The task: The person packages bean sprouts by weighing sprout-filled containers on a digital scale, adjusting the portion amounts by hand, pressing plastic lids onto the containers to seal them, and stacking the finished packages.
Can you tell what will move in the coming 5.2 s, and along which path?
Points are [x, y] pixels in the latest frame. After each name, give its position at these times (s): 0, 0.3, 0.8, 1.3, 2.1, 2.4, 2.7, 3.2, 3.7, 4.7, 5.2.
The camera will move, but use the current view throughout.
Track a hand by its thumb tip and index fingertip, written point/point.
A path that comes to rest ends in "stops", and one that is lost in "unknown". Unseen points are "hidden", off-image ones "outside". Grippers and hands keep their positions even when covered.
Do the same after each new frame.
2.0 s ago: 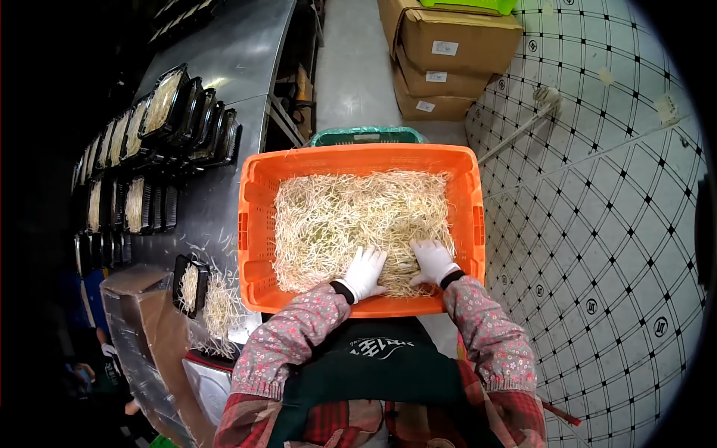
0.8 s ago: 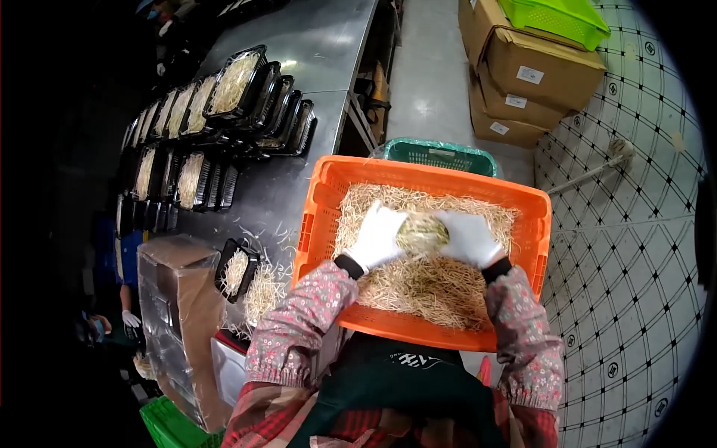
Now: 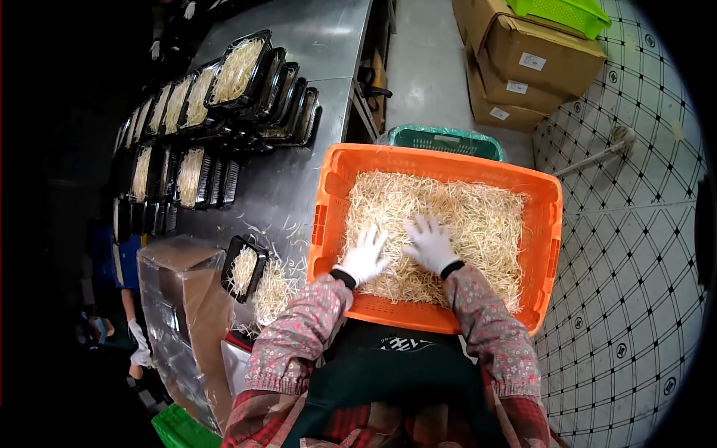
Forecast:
black plastic tray: [244, 269] [244, 269] [244, 269] [244, 269] [244, 269] [244, 269] [244, 269] [244, 269] [244, 269] [244, 267] [228, 325]
bunch of bean sprouts: [398, 244] [398, 244] [398, 244] [410, 227] [412, 221] [406, 202] [404, 207] [406, 222] [376, 233] [376, 263] [310, 273]
left hand: [388, 260]/[385, 231] [379, 275]/[379, 265] [378, 306]/[371, 255] [360, 275]/[367, 251] [399, 247]/[391, 228] [384, 274]/[397, 244] [401, 238]/[400, 190] [390, 240]/[396, 221] [366, 229]/[370, 222] [238, 291]/[237, 288] [231, 354]/[224, 348]
right hand: [404, 248]/[407, 222] [416, 251]/[415, 238] [417, 302]/[411, 253] [434, 236]/[424, 215] [430, 235]/[421, 221] [411, 221]/[411, 201] [418, 248]/[413, 197] [440, 204]/[435, 198] [388, 250]/[393, 205] [393, 270]/[390, 227] [333, 285]/[307, 238]

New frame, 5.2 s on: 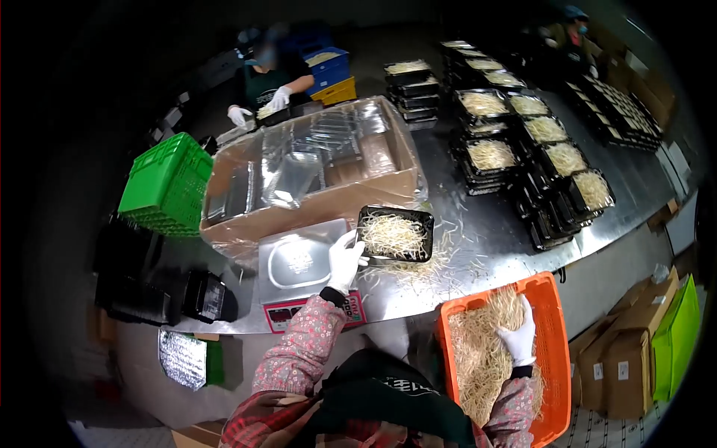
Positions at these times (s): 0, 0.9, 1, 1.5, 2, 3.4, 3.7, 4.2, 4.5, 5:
black plastic tray: [395, 235] [317, 252] [318, 251] [318, 250] [315, 249] [315, 249] [315, 249] [313, 248] stops
black plastic tray: [205, 296] [205, 296] [205, 296] [205, 296] [205, 296] [406, 220] [376, 212] [342, 208] stops
bunch of bean sprouts: [506, 310] [312, 251] [316, 249] [316, 248] [314, 249] [314, 249] [314, 249] [321, 245] [308, 245] [315, 247]
left hand: [362, 244]/[360, 232] [300, 249]/[299, 231] [300, 249]/[301, 232] [302, 251]/[298, 236] [227, 262]/[211, 252] [349, 274]/[346, 227] [304, 281]/[288, 232] [327, 254]/[320, 227] [305, 268]/[293, 225] [314, 260]/[312, 231]
right hand: [494, 328]/[520, 295] [311, 267]/[303, 230] [321, 264]/[313, 228] [334, 240]/[336, 237] [406, 231]/[402, 223] [445, 227]/[444, 207] [387, 223]/[401, 185] [341, 231]/[349, 229] [401, 229]/[406, 222] [331, 242]/[336, 240]

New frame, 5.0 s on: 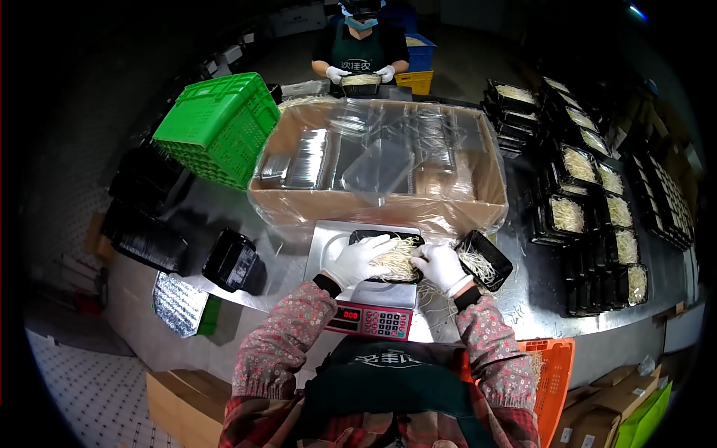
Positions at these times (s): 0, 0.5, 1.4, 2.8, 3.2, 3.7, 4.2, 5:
clear plastic lid: hidden hidden [372, 169] [445, 234] [384, 256] stops
bunch of bean sprouts: [392, 259] [385, 258] [385, 258] [385, 258] [385, 258] [385, 258] [385, 259] [378, 255]
left hand: [387, 273]/[395, 241] [368, 282]/[364, 231] [354, 257]/[365, 233] [342, 256]/[336, 234] [350, 262]/[351, 252] [355, 235]/[358, 234] [354, 244]/[351, 243] [377, 274]/[392, 286]
right hand: [412, 259]/[416, 257] [444, 251]/[451, 235] [394, 184]/[385, 179] [481, 240]/[499, 214] [418, 263]/[420, 248] [413, 235]/[413, 235] [422, 234]/[423, 241] [380, 233]/[391, 218]

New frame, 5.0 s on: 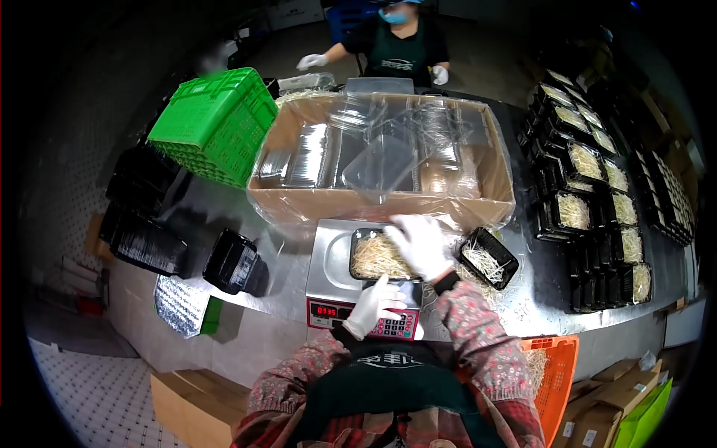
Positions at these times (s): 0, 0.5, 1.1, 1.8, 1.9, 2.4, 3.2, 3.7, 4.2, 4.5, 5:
black plastic tray: [387, 255] [404, 266] [584, 206] stops
clear plastic lid: [387, 254] [404, 265] [585, 204] stops
bunch of bean sprouts: [383, 256] [404, 267] [585, 205] stops
bunch of bean sprouts: hidden hidden hidden hidden hidden hidden hidden [465, 437] [465, 437] [464, 443] [529, 407]
left hand: [382, 276]/[398, 288] [387, 282]/[391, 296] [361, 250]/[367, 250] [455, 283]/[455, 258] [463, 293]/[465, 272] [420, 287]/[425, 274] [485, 346]/[509, 322] [492, 396]/[517, 395] [461, 436]/[480, 437] [465, 440]/[479, 436] [541, 379]/[547, 371]
right hand: [386, 235]/[397, 218] [418, 257]/[416, 249] [591, 215]/[590, 220] [573, 200]/[582, 192] [573, 201]/[581, 194] [586, 208]/[596, 197] [549, 432]/[563, 436] outside outside outside [527, 418]/[537, 413]

